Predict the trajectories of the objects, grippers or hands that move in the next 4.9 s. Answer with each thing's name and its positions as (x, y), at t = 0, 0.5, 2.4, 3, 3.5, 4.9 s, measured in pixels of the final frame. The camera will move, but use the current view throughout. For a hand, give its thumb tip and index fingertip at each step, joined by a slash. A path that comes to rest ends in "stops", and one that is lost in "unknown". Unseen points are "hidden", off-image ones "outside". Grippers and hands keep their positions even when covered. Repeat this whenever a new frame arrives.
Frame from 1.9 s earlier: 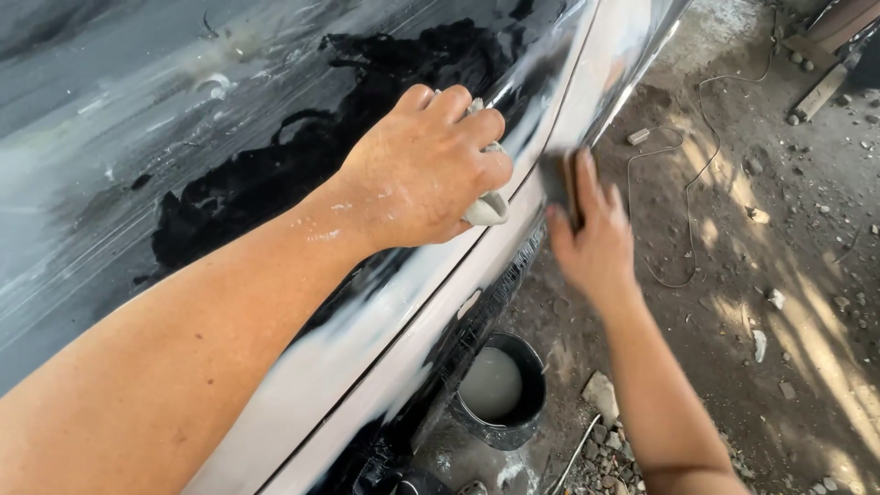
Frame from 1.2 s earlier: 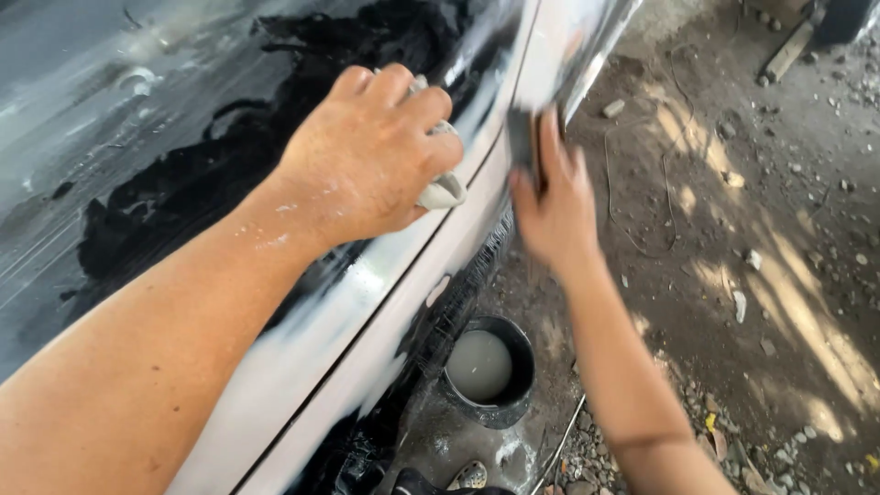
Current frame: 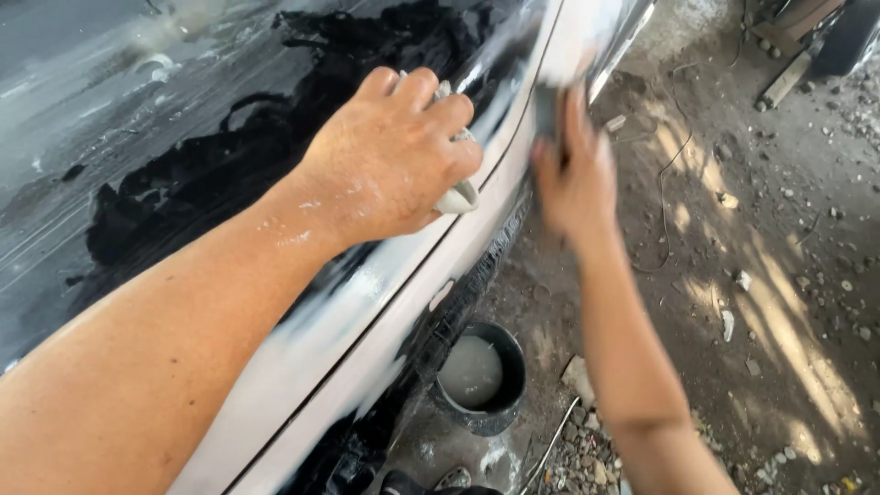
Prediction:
wooden sanding block with sandpaper: (554, 124) (546, 167) (685, 414) (591, 373) (603, 367) (536, 395)
grey rag: (457, 182) (456, 184) (520, 270) (477, 368) (434, 395) outside
left hand: (439, 198)/(447, 165) (441, 209)/(443, 175) (539, 292)/(516, 267) (505, 374)/(468, 351) (452, 397)/(434, 390) outside
right hand: (545, 143)/(586, 85) (549, 167)/(586, 112) (671, 425)/(696, 398) (599, 386)/(593, 351) (610, 384)/(599, 350) (520, 390)/(502, 355)

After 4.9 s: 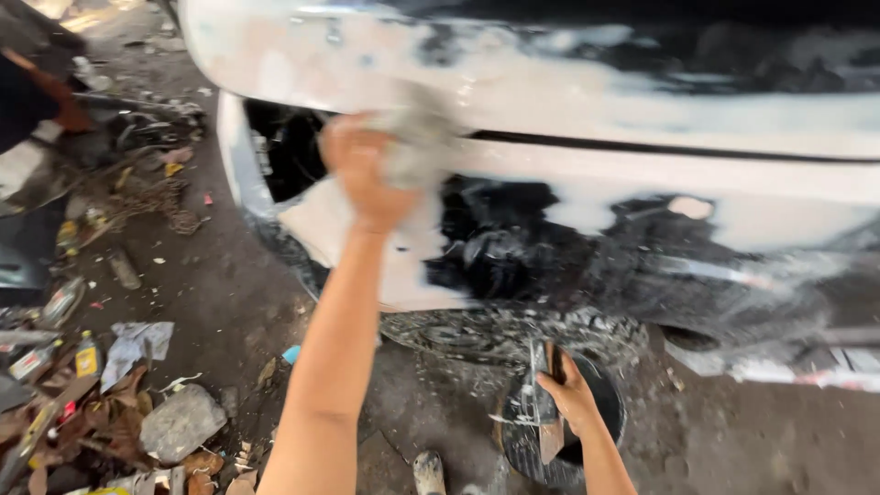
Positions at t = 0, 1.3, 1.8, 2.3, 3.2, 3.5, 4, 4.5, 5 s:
wooden sanding block with sandpaper: (546, 396) (576, 427) (572, 422) (584, 421) (605, 383) (605, 383) (606, 382) (603, 387) (599, 388)
grey rag: (410, 135) (856, 120) (277, 155) (513, 228) (579, 369) (581, 369) (582, 368) (578, 372) (573, 374)
left hand: (431, 178)/(412, 150) (858, 163)/outside (309, 136)/(284, 144) (524, 206)/(513, 225) (570, 254)/(537, 189) (361, 220)/(313, 229) (456, 263)/(398, 263) (431, 252)/(375, 261) (366, 206)/(315, 207)
right hand: (541, 373)/(561, 351) (569, 402)/(576, 383) (562, 401)/(570, 376) (574, 405)/(583, 375) (627, 373)/(609, 349) (624, 372)/(608, 346) (620, 371)/(610, 346) (615, 374)/(605, 350) (614, 373)/(601, 351)

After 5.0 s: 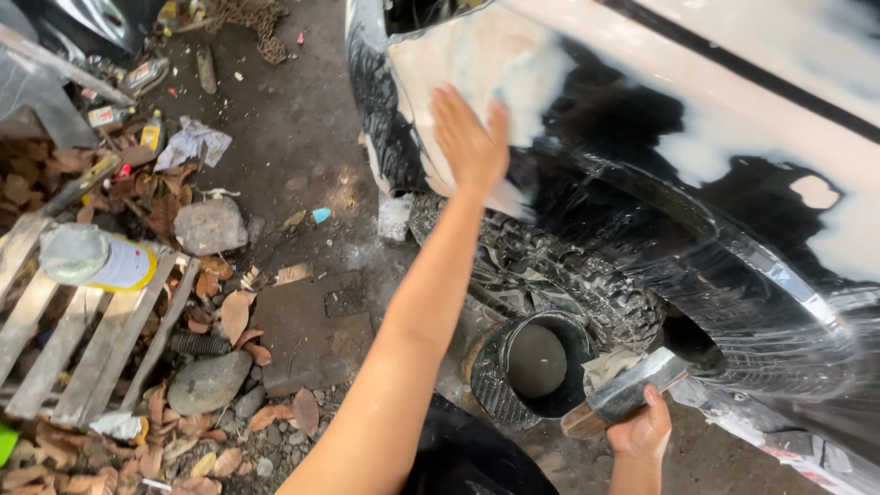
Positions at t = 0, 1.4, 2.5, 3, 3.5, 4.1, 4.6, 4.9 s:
wooden sanding block with sandpaper: (627, 392) (626, 399) (636, 379) (669, 389) (764, 441) (733, 170) (752, 192) (717, 175)
grey rag: (606, 368) (611, 373) (681, 383) (703, 399) (656, 390) outside outside outside
left hand: (509, 106)/(452, 85) (554, 87)/(522, 14) (655, 395)/(647, 340) (701, 390)/(680, 346) (772, 475)/(760, 416) (751, 164)/(671, 133) (712, 139)/(638, 127) (703, 143)/(642, 129)
right hand: (652, 385)/(644, 361) (652, 392)/(642, 373) (632, 374)/(656, 369) (735, 392)/(721, 364) (676, 385)/(662, 351) outside unknown

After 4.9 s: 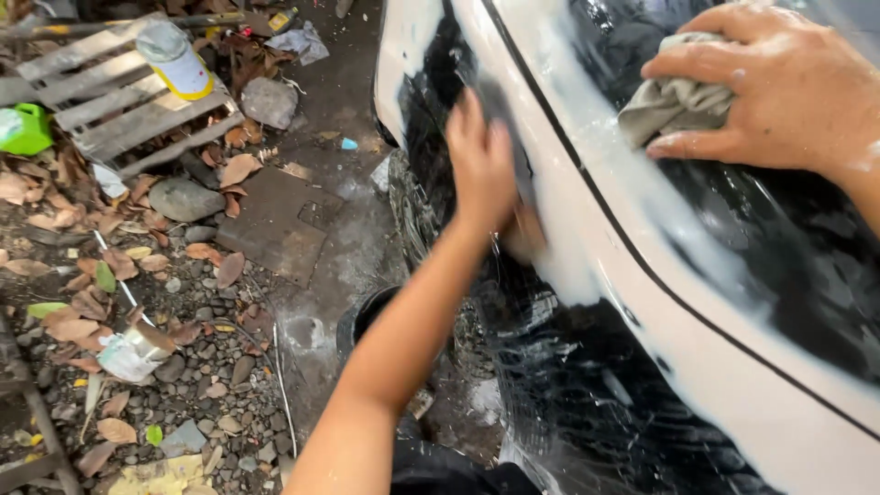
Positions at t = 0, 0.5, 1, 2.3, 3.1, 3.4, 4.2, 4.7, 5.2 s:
wooden sanding block with sandpaper: (506, 165) (528, 161) (523, 161) (512, 146) (532, 201) (510, 169) (520, 193) (483, 149) (517, 190)
grey rag: (677, 104) (700, 95) (641, 97) (611, 81) (612, 89) stops
left hand: (495, 123)/(466, 90) (531, 147)/(507, 106) (514, 128)/(484, 94) (518, 133)/(487, 96) (510, 149)/(482, 109) (505, 148)/(475, 112) (503, 140)/(471, 101) (484, 128)/(454, 96) (511, 148)/(482, 103)
right hand: (660, 154)/(662, 62) (676, 120)/(681, 86) (633, 113)/(624, 79) (615, 97)/(611, 67) (613, 99)/(607, 65) (609, 102)/(604, 66) (607, 103)/(600, 63) stops

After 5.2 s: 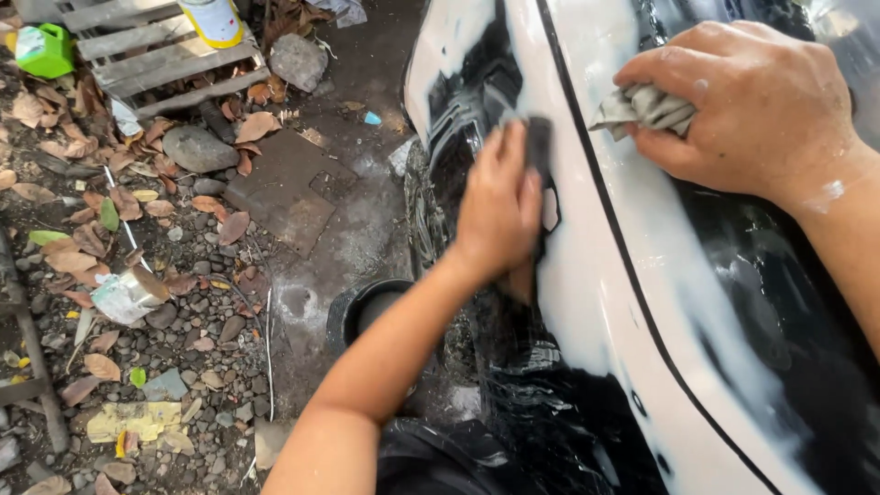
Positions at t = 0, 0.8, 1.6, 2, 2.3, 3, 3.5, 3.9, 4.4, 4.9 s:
wooden sanding block with sandpaper: (529, 199) (506, 115) (513, 131) (546, 207) (519, 159) (526, 176) (575, 332) (565, 349) (573, 299) (559, 262)
grey rag: (643, 110) (647, 102) (645, 105) (648, 104) (652, 105) (646, 112) (660, 99) (665, 129) (671, 251) (784, 194)
left hand: (530, 153)/(508, 100) (522, 100)/(500, 51) (520, 96)/(498, 45) (532, 138)/(509, 86) (518, 125)/(494, 83) (527, 150)/(502, 105) (563, 274)/(545, 216) (563, 296)/(541, 240) (578, 271)/(555, 217) (574, 266)/(548, 212)
right hand: (639, 123)/(638, 76) (636, 120)/(633, 72) (637, 118)/(632, 71) (637, 124)/(630, 76) (643, 121)/(636, 70) (634, 124)/(635, 74) (648, 120)/(654, 74) (670, 146)/(656, 122) (704, 260)/(692, 244) (756, 230)/(753, 197)

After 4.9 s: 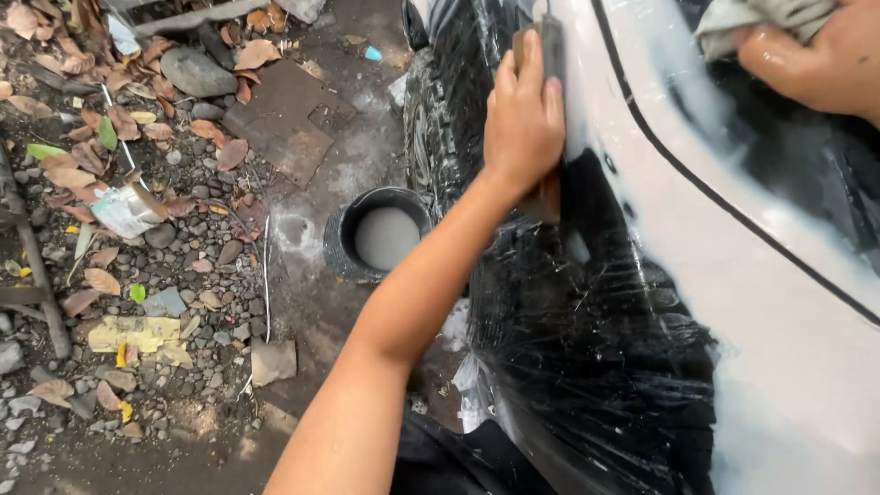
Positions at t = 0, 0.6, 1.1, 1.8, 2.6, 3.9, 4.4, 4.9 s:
wooden sanding block with sandpaper: (546, 117) (550, 165) (536, 167) (532, 141) (493, 100) (558, 222) (526, 114) (541, 183)
grey rag: (756, 21) (712, 16) (723, 18) (755, 5) (783, 30) (755, 45) (748, 22) (746, 34)
left hand: (559, 120)/(537, 64) (558, 150)/(546, 89) (528, 139)/(502, 95) (526, 130)/(507, 83) (494, 65)/(488, 21) (555, 173)/(520, 123) (537, 138)/(508, 98) (535, 167)/(504, 127)
right hand: (728, 64)/(728, 30) (708, 41)/outside (713, 37)/outside (731, 31)/outside (753, 40)/outside (741, 41)/outside (716, 54)/(721, 10) (726, 47)/(733, 4)

